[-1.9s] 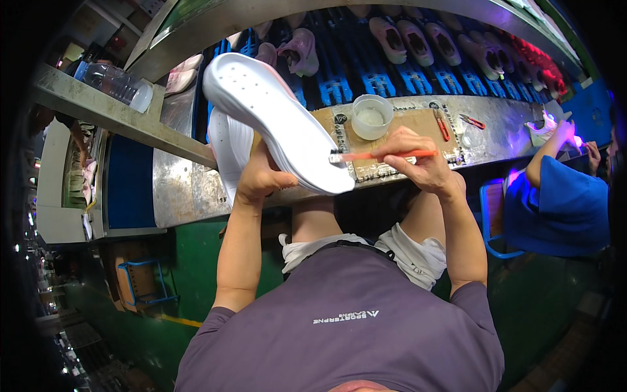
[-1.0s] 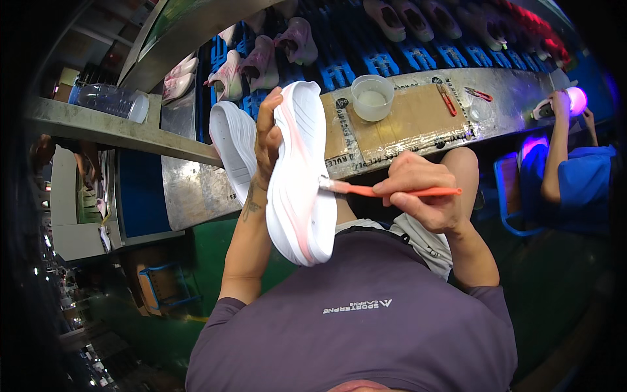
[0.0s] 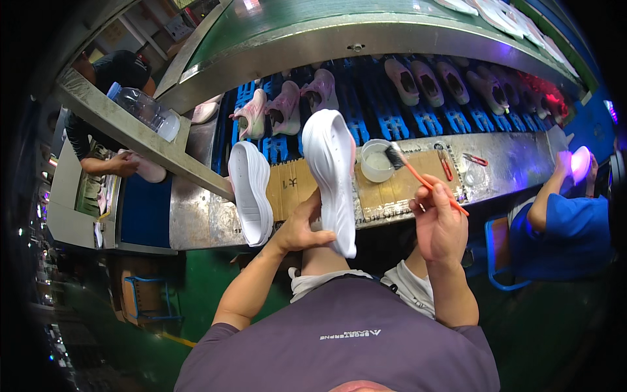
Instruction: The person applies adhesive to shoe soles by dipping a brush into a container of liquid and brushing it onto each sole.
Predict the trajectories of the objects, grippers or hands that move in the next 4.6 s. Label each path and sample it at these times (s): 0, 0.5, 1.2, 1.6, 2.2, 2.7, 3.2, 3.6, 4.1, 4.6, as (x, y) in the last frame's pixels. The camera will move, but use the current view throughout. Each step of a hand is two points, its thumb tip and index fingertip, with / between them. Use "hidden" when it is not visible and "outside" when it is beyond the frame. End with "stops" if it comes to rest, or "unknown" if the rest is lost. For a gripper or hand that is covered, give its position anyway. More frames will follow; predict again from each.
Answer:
orange-handled brush: (425, 182) (441, 198) (410, 169) (397, 156) (392, 177) (375, 191) (364, 229) (364, 200) (368, 226) (351, 203)
white and pink shoe sole: (251, 192) (251, 192) (244, 187) (294, 224) (289, 247) (291, 251) (299, 204) (301, 191) (267, 170) (283, 171)
left hand: (332, 238)/(329, 181) (248, 8)/(280, 5) (254, 188)/(225, 182) (278, 219)/(300, 197) (272, 218)/(316, 222) (278, 223)/(321, 239) (274, 191)/(298, 171) (270, 183)/(293, 160) (261, 191)/(251, 146) (295, 206)/(271, 153)
right hand: (440, 187)/(427, 178) (451, 204)/(440, 192) (411, 169)/(406, 165) (394, 154)/(393, 155) (392, 180)/(385, 175) (375, 195)/(369, 190) (366, 236)/(359, 228) (365, 207)/(359, 197) (364, 229)/(362, 227) (356, 198)/(340, 203)

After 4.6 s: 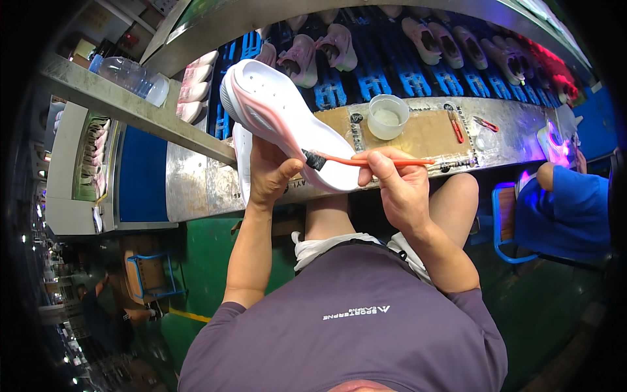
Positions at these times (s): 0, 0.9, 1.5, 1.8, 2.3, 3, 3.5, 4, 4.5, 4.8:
orange-handled brush: (367, 162) (446, 155) (434, 155) (423, 120) (414, 107) (386, 149) (380, 172) (377, 149) (383, 187) (370, 185)
white and pink shoe sole: (289, 125) (269, 43) hidden hidden hidden hidden hidden hidden hidden hidden
white and pink shoe sole: (243, 162) (243, 162) (253, 161) (252, 162) (287, 182) (303, 214) (316, 175) (314, 152) (266, 127) (265, 135)
left hand: (303, 165)/(273, 107) (208, 69)/(239, 48) (256, 135)/(229, 142) (259, 154)/(234, 151) (269, 180)/(293, 150) (294, 173)/(341, 185) (287, 157)/(310, 135) (284, 146)/(298, 113) (258, 152)/(239, 106) (289, 172)/(254, 121)
right hand: (374, 156)/(355, 161) (459, 156)/(445, 152) (440, 154)/(430, 150) (421, 121)/(420, 117) (413, 108)/(414, 106) (383, 158)/(374, 152) (380, 180)/(374, 172) (374, 158)/(368, 145) (378, 191)/(376, 185) (365, 185)/(357, 184)

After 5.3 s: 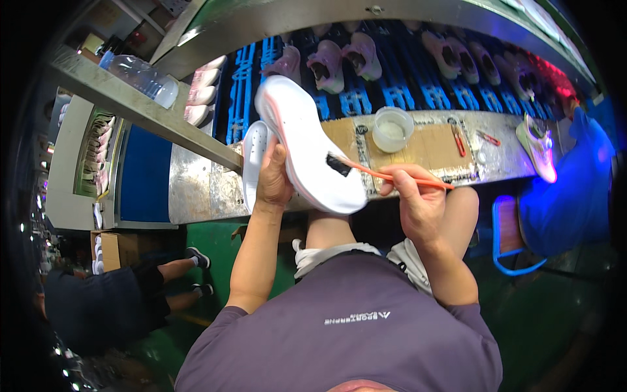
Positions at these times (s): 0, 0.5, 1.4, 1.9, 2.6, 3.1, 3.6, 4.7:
orange-handled brush: (389, 176) (433, 164) (435, 170) (409, 121) (415, 135) (390, 149) (379, 183) (379, 185)
white and pink shoe sole: (309, 147) (304, 174) hidden hidden hidden hidden hidden hidden
white and pink shoe sole: (255, 165) (255, 165) (258, 169) (273, 171) (307, 200) (300, 205) (319, 176) (271, 138)
left hand: (275, 147)/(291, 124) (277, 188)/(288, 172) (253, 147)/(237, 149) (269, 167)/(269, 164) (277, 178)/(326, 176) (278, 175)/(326, 187) (290, 172)/(314, 143) (271, 169)/(272, 121)
right hand: (396, 173)/(382, 170) (442, 164)/(432, 159) (439, 169)/(431, 164) (405, 121)/(406, 119) (413, 138)/(409, 132) (389, 154)/(385, 149) (377, 188)/(370, 181) (379, 190)/(373, 183)

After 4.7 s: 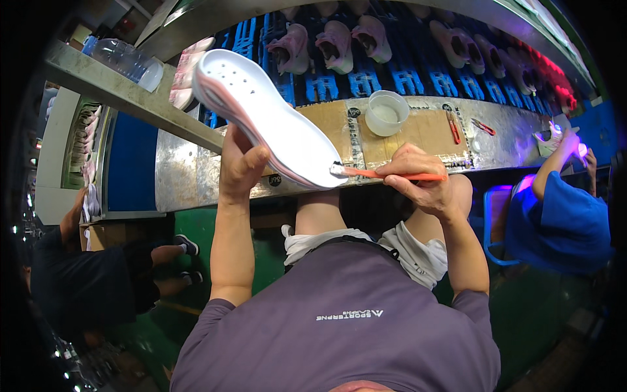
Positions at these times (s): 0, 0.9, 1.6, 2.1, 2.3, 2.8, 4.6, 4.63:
orange-handled brush: (387, 174) (396, 179) (390, 191) (412, 149) (426, 146) (442, 155) (392, 109) (392, 109)
white and pink shoe sole: (269, 120) (279, 197) (297, 195) (284, 150) (273, 160) outside outside outside
left hand: (271, 155)/(270, 101) (328, 183)/(291, 120) (320, 192)/(286, 171) (259, 147)/(292, 137) (257, 174)/(269, 163) outside outside outside
right hand: (387, 180)/(382, 172) (403, 179)/(390, 176) (387, 199)/(380, 188) (422, 147)/(410, 143) (433, 147)/(425, 143) (447, 156)/(440, 152) (398, 221)/(395, 219) (397, 220)/(393, 218)

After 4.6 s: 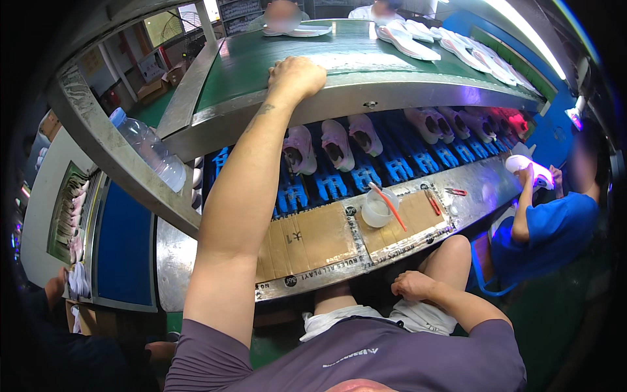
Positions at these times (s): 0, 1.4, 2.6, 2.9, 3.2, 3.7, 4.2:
left hand: (316, 66)/(302, 66) (296, 68)/(287, 65) (305, 67)/(291, 66) stops
right hand: (401, 295)/(397, 294) (366, 298)/(360, 300) (361, 297)/(355, 297) stops

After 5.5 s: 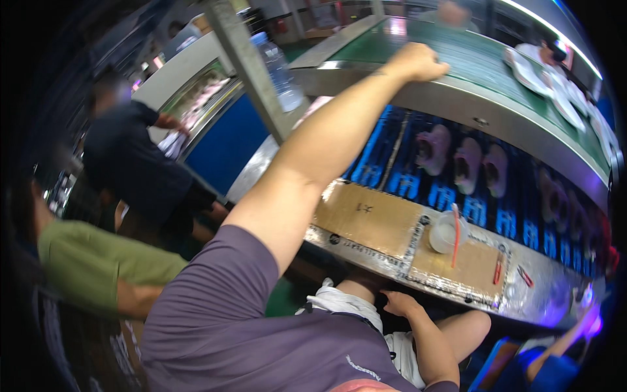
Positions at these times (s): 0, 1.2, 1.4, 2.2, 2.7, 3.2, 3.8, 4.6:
stack of white shoe soles: hidden hidden hidden hidden hidden (237, 173) (253, 171) (247, 216)
stack of white shoe soles: hidden hidden hidden hidden hidden (279, 174) (279, 174) (279, 207)
left hand: (446, 69)/(433, 66) (441, 65)/(431, 57) (440, 63)/(430, 56) (440, 63)/(430, 55) (434, 53)/(428, 55) (394, 265)/(401, 254) (244, 175)/(238, 172) (245, 217)/(256, 215)
right hand: (387, 308)/(381, 291) (383, 308)/(377, 291) (382, 308)/(377, 291) (380, 308)/(375, 291) (384, 305)/(381, 289) (394, 312)/(392, 296) (322, 222)/(330, 216) (281, 224)/(291, 215)

